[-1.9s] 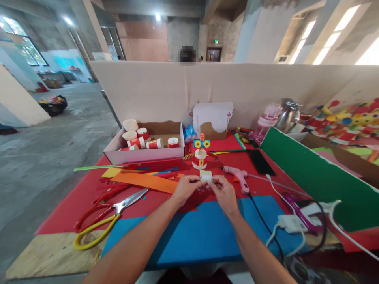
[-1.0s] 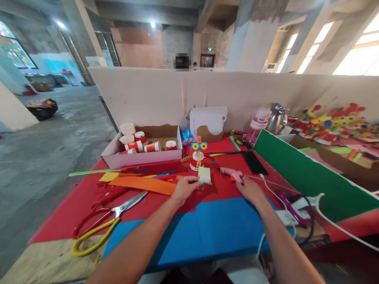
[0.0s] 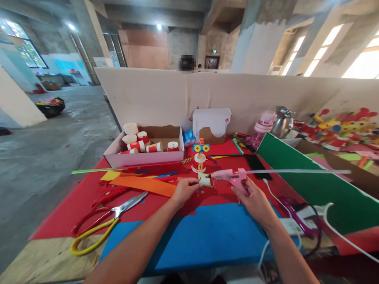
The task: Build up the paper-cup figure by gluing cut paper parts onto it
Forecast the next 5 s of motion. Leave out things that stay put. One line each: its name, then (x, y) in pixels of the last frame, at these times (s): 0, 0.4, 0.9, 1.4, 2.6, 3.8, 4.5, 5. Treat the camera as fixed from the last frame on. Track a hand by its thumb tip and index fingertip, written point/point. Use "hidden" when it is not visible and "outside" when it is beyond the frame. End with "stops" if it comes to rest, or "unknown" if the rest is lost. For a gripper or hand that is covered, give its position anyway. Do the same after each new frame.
light green rolled paper piece: (205, 181) (204, 180) (203, 180) (202, 180) (202, 180) (203, 180) (202, 174) (201, 173)
pink hot glue gun: (233, 177) (227, 180) (226, 180) (224, 180) (223, 181) (227, 183) (236, 175) (233, 179)
left hand: (206, 184)/(205, 185) (206, 184)/(204, 186) (205, 183)/(204, 185) (205, 184)/(204, 186) (205, 183)/(203, 186) (205, 183)/(203, 185) (198, 178)/(197, 178) (201, 177)/(199, 178)
right hand: (232, 185)/(234, 182) (228, 190)/(227, 182) (227, 190)/(226, 183) (226, 191)/(225, 185) (226, 191)/(225, 187) (231, 191)/(229, 189) (235, 182)/(235, 182) (233, 177)/(237, 179)

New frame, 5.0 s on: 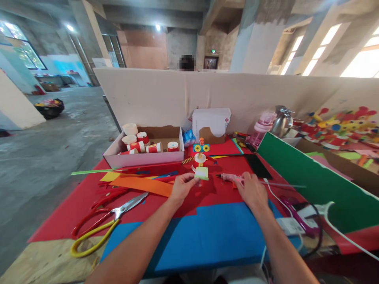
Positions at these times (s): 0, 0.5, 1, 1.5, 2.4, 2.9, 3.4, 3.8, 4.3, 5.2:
light green rolled paper piece: (201, 173) (201, 175) (203, 176) (203, 177) (201, 177) (200, 178) (199, 179) (201, 179) (207, 184) (206, 184)
left hand: (201, 177)/(200, 179) (202, 178)/(201, 178) (205, 180)/(203, 181) (204, 180)/(203, 182) (194, 169)/(195, 185) (197, 175)/(196, 177) (198, 177)/(197, 179) (199, 177)/(197, 181) (202, 184)/(206, 185) (204, 189)/(206, 183)
right hand: (233, 177)/(237, 179) (203, 181)/(204, 175) (205, 180)/(206, 178) (205, 180)/(207, 179) (207, 183)/(207, 183) (203, 184)/(204, 184) (202, 185)/(203, 187) (202, 184)/(204, 186) (205, 183)/(205, 184) (207, 180)/(208, 183)

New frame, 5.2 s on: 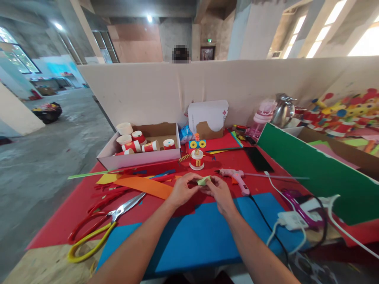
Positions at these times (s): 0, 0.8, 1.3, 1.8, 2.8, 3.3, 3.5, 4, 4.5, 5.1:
left hand: (201, 187)/(203, 180) (204, 182)/(200, 177) (199, 179)/(194, 172) (201, 180)/(195, 175) (200, 181)/(195, 178) (198, 178)/(194, 176) (197, 177)/(192, 175) (199, 179)/(194, 173) (203, 184)/(199, 176) (199, 179)/(201, 181)

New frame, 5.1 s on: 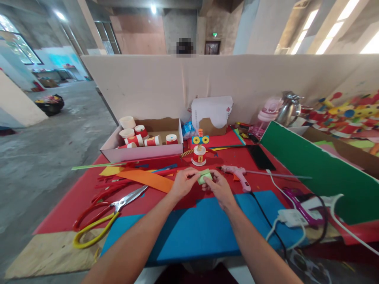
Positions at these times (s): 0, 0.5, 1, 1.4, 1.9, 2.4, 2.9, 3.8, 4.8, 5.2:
light green rolled paper piece: (205, 177) (208, 176) (205, 174) stops
pink hot glue gun: (237, 173) (237, 173) (237, 173) (236, 173) (241, 164) (233, 166) (223, 168) (220, 168) (223, 168) (225, 168)
left hand: (201, 174)/(203, 176) (207, 181)/(208, 176) (208, 180)/(204, 174) (204, 176)/(202, 172) (204, 175)/(201, 168) (201, 174)/(201, 167) stops
right hand: (202, 176)/(204, 174) (206, 174)/(208, 174) (208, 171)/(208, 170) (240, 180)/(245, 178) (241, 173)/(242, 173) (234, 170)/(234, 175) (224, 175)/(222, 168) (222, 177)/(221, 167) (225, 176)/(223, 167) (227, 175)/(226, 166)

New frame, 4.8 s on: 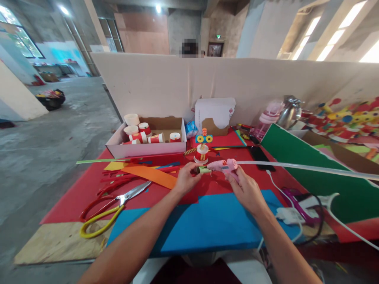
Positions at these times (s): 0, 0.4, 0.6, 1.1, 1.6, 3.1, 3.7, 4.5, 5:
right hand: (228, 174)/(226, 166) (230, 173)/(229, 164) (230, 173)/(229, 166) (226, 174)/(224, 166) (229, 173)/(228, 166) (232, 172)/(231, 168) (231, 170)/(231, 172) (229, 176)/(231, 180) (215, 167)/(217, 161)

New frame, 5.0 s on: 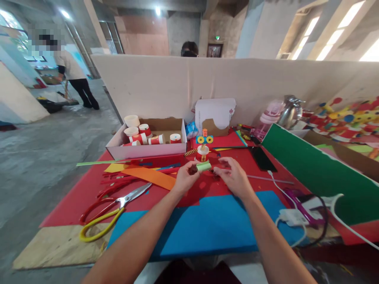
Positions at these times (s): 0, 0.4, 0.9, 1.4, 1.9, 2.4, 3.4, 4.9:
pink hot glue gun: (223, 166) (223, 166) (223, 166) (228, 176) (231, 169) stops
right hand: (215, 168)/(217, 162) (207, 170)/(207, 161) (238, 162)/(235, 159) (234, 187)/(234, 183) (230, 174)/(233, 171) (204, 168)/(204, 161) (205, 167)/(205, 165) (209, 164)/(207, 167)

